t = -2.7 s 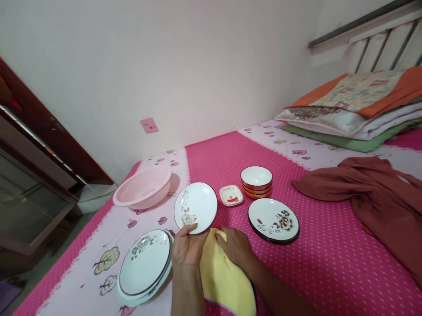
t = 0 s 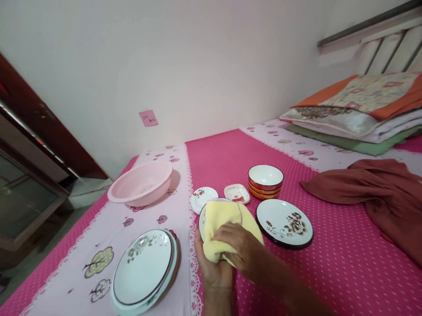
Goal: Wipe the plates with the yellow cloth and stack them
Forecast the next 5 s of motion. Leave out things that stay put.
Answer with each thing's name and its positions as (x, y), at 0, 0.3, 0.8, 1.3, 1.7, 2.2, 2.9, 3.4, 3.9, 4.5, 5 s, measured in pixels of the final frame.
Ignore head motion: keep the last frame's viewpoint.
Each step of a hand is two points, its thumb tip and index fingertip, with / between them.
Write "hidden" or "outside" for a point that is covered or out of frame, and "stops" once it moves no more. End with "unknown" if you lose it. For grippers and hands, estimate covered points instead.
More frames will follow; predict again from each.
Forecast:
yellow cloth: (228, 221) (240, 215) (235, 225) (245, 208) (235, 226) (269, 214) (238, 234) (250, 259) (251, 252) (229, 244) (247, 257)
black-rimmed plate with pale flowers: (212, 219) (215, 227) (224, 233) (224, 229) (225, 223) (218, 229) (239, 259) (236, 272) (221, 247) (207, 223) (220, 258)
left hand: (201, 228)/(214, 218) (192, 227)/(202, 213) (205, 229)/(215, 223) (204, 225)/(211, 214) (200, 228)/(216, 222) (208, 229)/(206, 219) (241, 240)/(241, 229) (242, 252)/(243, 241) (219, 243)/(219, 228) (207, 233)/(209, 230) (213, 228)/(214, 221)
right hand: (222, 248)/(215, 252) (233, 231)/(226, 232) (222, 240)/(210, 233) (240, 221)/(229, 211) (220, 245)/(211, 248) (270, 193)/(267, 195) (231, 238)/(229, 202) (236, 245)/(239, 229) (234, 227)/(230, 216) (227, 215)/(221, 214) (230, 231)/(227, 229)

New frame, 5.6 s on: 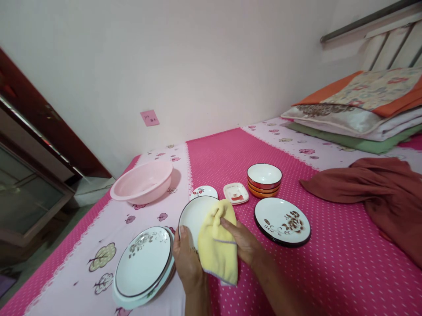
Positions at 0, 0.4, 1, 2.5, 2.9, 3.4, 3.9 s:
yellow cloth: (218, 241) (235, 236) (228, 235) (255, 235) (250, 239) (238, 237) (211, 244)
black-rimmed plate with pale flowers: (199, 223) (211, 226) (201, 216) (236, 249) (230, 249) (213, 232) (194, 219)
left hand: (182, 225)/(180, 222) (191, 220)/(196, 233) (188, 222)/(195, 235) (214, 226)/(222, 226) (208, 225)/(214, 234) (192, 222)/(197, 238) (176, 228)/(184, 238)
right hand: (220, 218)/(212, 218) (230, 214)/(224, 212) (225, 213)/(224, 211) (241, 215)/(236, 203) (236, 220)/(228, 207) (229, 212)/(223, 207) (217, 223)/(204, 228)

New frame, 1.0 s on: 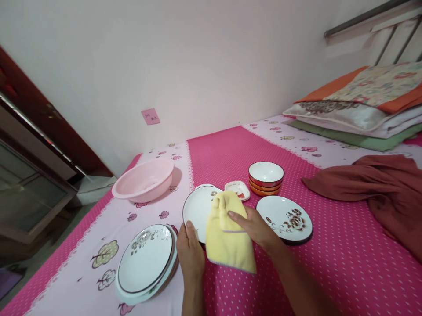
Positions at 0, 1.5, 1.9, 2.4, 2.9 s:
yellow cloth: (229, 233) (257, 233) (251, 237) (240, 235) (213, 241)
black-rimmed plate with pale flowers: (202, 214) (237, 246) (231, 247) (214, 229) (195, 217)
left hand: (190, 220)/(196, 232) (216, 224)/(223, 224) (210, 222)/(215, 231) (193, 220)/(198, 236) (178, 226)/(186, 236)
right hand: (227, 211)/(226, 209) (243, 212)/(237, 201) (238, 218)/(229, 204) (230, 209)/(225, 205) (218, 220)/(205, 226)

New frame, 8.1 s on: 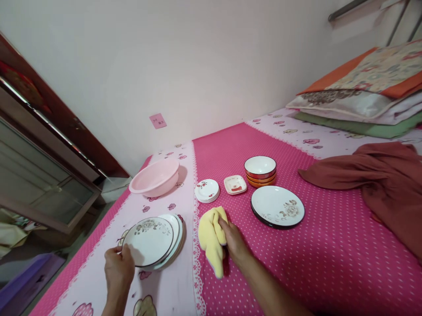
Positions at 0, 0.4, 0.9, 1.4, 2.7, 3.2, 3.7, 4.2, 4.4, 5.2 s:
yellow cloth: (212, 237) (220, 226) (238, 225) (233, 206) (221, 210) (220, 221) (240, 210) (229, 243) (235, 241) (217, 239)
black-rimmed plate with pale flowers: (148, 241) (189, 225) (218, 212) (208, 212) (206, 217) (213, 219) (213, 227) (223, 256) (216, 248) (207, 207)
left hand: (126, 244)/(126, 248) (169, 222)/(172, 225) (206, 208)/(210, 202) (191, 211)/(199, 203) (187, 211)/(196, 205) (199, 208)/(212, 206) (201, 215)/(201, 210) (222, 235)/(226, 228) (210, 224)/(215, 218) (192, 209)/(192, 208)
right hand: (217, 216)/(212, 220) (225, 207)/(214, 209) (237, 204)/(234, 202) (236, 204)/(237, 197) (232, 224)/(220, 208) (216, 236)/(201, 221) (238, 203)/(236, 198) (221, 235)/(215, 218) (222, 230)/(222, 223) (216, 219)/(215, 221)

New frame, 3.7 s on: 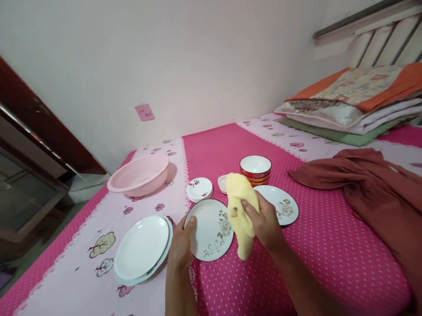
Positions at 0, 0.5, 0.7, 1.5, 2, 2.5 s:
yellow cloth: (241, 211) (228, 246) (235, 244) (214, 242) (238, 235) (223, 232)
black-rimmed plate with pale flowers: (209, 230) (223, 262) (214, 253) (202, 208) (208, 223) (209, 208)
left hand: (196, 216)/(195, 211) (223, 238)/(226, 231) (209, 227)/(212, 219) (186, 210)/(185, 209) (191, 212)/(194, 220) (195, 212)/(195, 218)
right hand: (239, 203)/(236, 198) (220, 238)/(213, 220) (222, 233)/(221, 225) (214, 221)/(210, 222) (229, 217)/(226, 216) (225, 217)/(219, 215)

